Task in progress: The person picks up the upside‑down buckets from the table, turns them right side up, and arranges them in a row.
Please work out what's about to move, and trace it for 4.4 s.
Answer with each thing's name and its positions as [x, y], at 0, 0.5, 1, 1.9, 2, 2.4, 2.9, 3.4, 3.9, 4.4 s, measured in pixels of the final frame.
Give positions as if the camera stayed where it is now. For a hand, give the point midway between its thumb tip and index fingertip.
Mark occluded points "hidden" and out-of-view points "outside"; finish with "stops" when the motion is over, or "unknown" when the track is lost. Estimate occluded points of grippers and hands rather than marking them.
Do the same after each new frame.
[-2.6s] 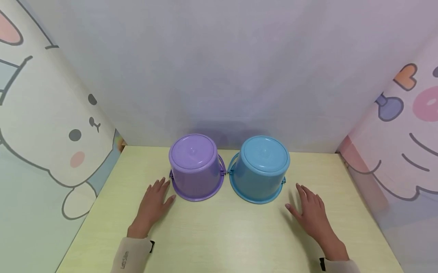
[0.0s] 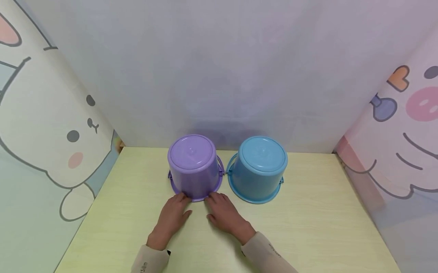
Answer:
left hand: [189, 209] [189, 209] [188, 210] [186, 210] [186, 210] [186, 211] [187, 210] [187, 208] [185, 206] [185, 200]
right hand: [205, 209] [205, 209] [205, 209] [207, 209] [207, 208] [208, 209] [208, 209] [208, 206] [206, 203] [205, 199]

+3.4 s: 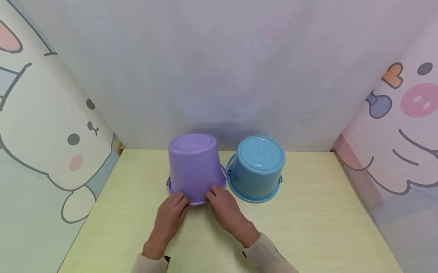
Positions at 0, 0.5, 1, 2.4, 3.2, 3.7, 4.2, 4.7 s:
left hand: [187, 208] [185, 205] [184, 200] [180, 184] [179, 179] [177, 178] [174, 178] [172, 179]
right hand: [208, 205] [205, 202] [205, 198] [204, 185] [203, 180] [207, 181] [216, 181] [222, 185]

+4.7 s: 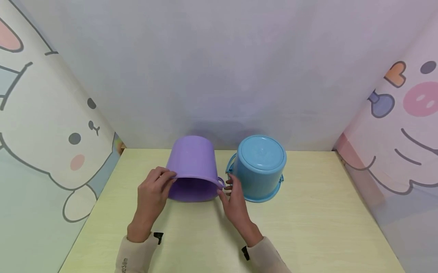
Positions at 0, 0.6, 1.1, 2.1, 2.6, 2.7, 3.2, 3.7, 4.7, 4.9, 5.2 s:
purple plastic bucket: [193, 169] [193, 169] [192, 170] [191, 173] [191, 174] [191, 174] [189, 175] [189, 177] [186, 177] [185, 175] [185, 172]
left hand: [173, 178] [172, 179] [170, 179] [162, 177] [161, 177] [161, 177] [158, 177] [154, 175] [150, 174] [150, 173] [150, 170]
right hand: [223, 184] [215, 196] [215, 197] [218, 192] [219, 191] [218, 193] [218, 193] [221, 185] [219, 177] [219, 174] [216, 171]

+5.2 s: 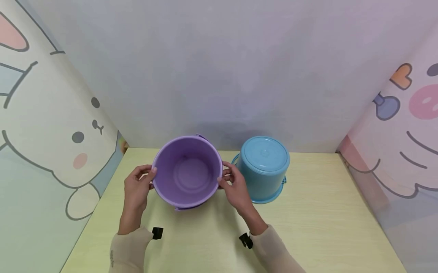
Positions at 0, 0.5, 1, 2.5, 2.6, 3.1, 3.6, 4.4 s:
purple plastic bucket: [188, 172] [187, 166] [186, 163] stops
left hand: [153, 169] [152, 163] [152, 159] [153, 152] [154, 152] [151, 153] [150, 162] [160, 182]
right hand: [219, 171] [217, 164] [215, 158] [213, 149] [213, 149] [214, 152] [218, 162] [227, 182]

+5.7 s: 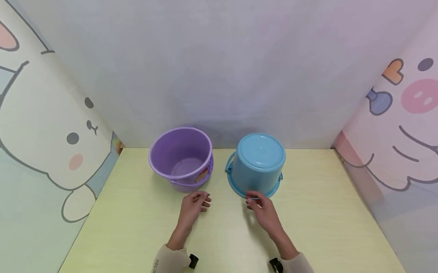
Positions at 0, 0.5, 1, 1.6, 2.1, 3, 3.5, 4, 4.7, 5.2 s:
left hand: [207, 197] [220, 198] [228, 199] [233, 197] [236, 198] [237, 201] [237, 200] [240, 201] stops
right hand: [248, 199] [258, 201] [270, 200] [273, 203] [272, 204] [271, 206] [269, 205] [269, 206] [270, 210] [271, 211]

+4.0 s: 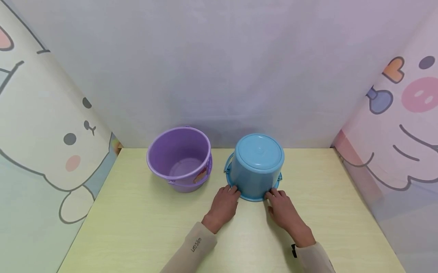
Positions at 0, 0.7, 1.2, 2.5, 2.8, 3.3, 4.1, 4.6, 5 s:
right hand: [269, 207] [269, 210] [270, 211] [274, 206] [275, 205] [276, 204] [278, 198] [279, 195] [281, 191]

